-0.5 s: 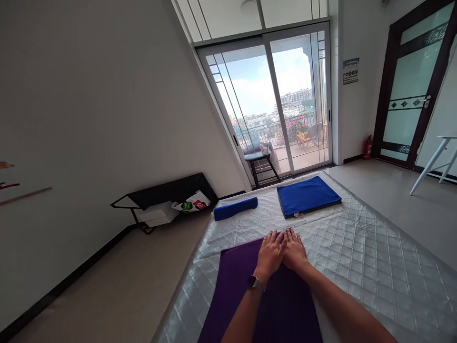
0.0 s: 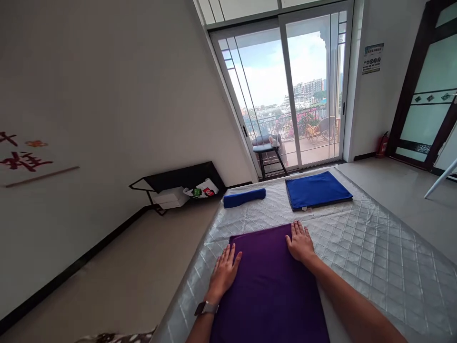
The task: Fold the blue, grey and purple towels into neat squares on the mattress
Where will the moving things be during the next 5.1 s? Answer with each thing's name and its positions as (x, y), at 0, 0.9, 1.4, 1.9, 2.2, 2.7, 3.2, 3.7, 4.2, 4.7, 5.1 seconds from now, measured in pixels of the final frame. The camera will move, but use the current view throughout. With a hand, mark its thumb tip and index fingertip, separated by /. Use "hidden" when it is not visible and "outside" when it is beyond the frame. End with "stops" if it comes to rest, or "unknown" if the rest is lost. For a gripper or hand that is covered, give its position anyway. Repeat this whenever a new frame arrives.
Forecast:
left hand: (242, 254)/(238, 243) (240, 251)/(234, 242) (296, 275)/(295, 258) (223, 318)/(230, 297) (217, 323)/(231, 303) (308, 291)/(304, 268) (230, 315)/(229, 291) (246, 294)/(239, 275) (240, 265)/(231, 254) (240, 268)/(233, 255) (238, 273)/(234, 259)
right hand: (287, 234)/(292, 222) (294, 271)/(299, 250) (298, 269)/(298, 251) (296, 277)/(299, 255) (306, 323)/(307, 288) (307, 327)/(307, 291) (308, 326)/(306, 291) (294, 265)/(297, 247) (294, 265)/(297, 247) (286, 236)/(290, 223) (289, 235)/(293, 223)

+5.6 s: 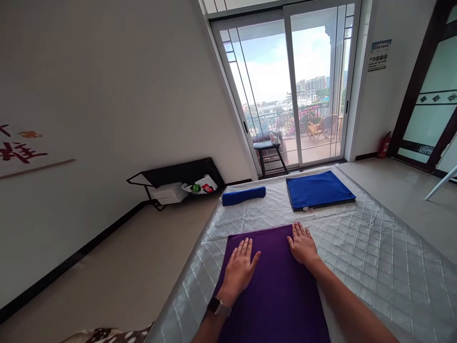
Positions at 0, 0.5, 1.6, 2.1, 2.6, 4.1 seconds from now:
left hand: (257, 254)/(251, 240) (237, 244)/(232, 236) (240, 238)/(235, 232) (275, 262)/(270, 247) (235, 271)/(227, 259) (229, 322)/(221, 296)
right hand: (288, 236)/(292, 223) (288, 236)/(293, 223) (292, 251)/(296, 235) (293, 251)/(296, 234) (294, 255)/(297, 238) (299, 283)/(300, 259)

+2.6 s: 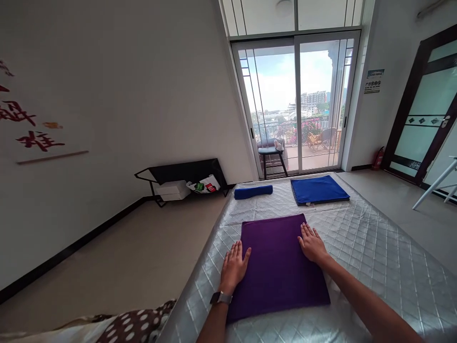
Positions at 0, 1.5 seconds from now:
left hand: (249, 251)/(241, 242) (246, 286)/(237, 269)
right hand: (299, 238)/(300, 226) (303, 257)/(303, 242)

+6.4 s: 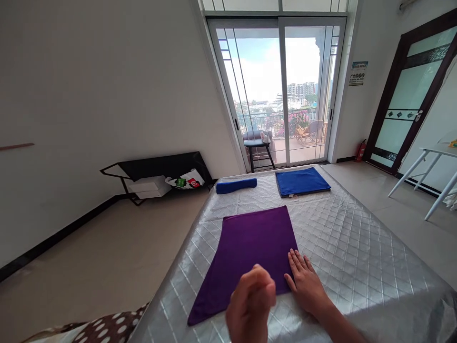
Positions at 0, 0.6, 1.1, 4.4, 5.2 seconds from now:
purple towel: (251, 253) (251, 253) (251, 253) (331, 269) (302, 166)
right hand: (284, 272)/(285, 253) (284, 226)/(281, 217) (276, 215)/(280, 206) unknown

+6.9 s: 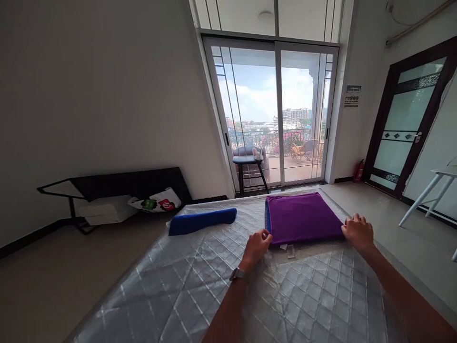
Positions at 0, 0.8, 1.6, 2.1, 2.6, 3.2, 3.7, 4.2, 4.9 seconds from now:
blue towel: (203, 220) (203, 220) (203, 220) (202, 227) (206, 220) (192, 239) (181, 266) (170, 291) outside
left hand: (269, 235)/(271, 238) (215, 261)/(217, 251) (193, 259)/(200, 249) (154, 269)/(164, 253) (152, 268)/(161, 253) (179, 261)/(185, 254) (171, 258)/(184, 244) (148, 252)/(156, 234) (71, 314)/(84, 281)
right hand: (343, 224)/(342, 224) (309, 227)/(309, 225) unknown

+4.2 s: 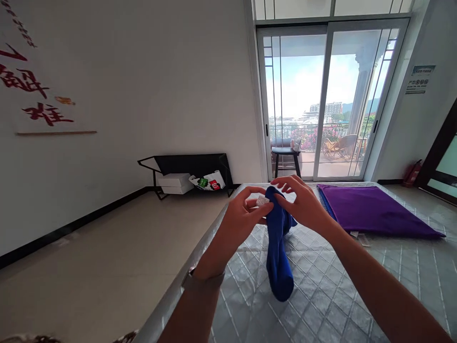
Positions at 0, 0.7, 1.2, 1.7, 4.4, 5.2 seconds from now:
blue towel: (278, 243) (275, 280) outside hidden outside (351, 340)
left hand: (277, 201)/(267, 191) (281, 225)/(279, 202) (361, 336)/outside unknown
right hand: (275, 193)/(271, 186) (284, 223)/(278, 206) (400, 309)/(375, 306) unknown

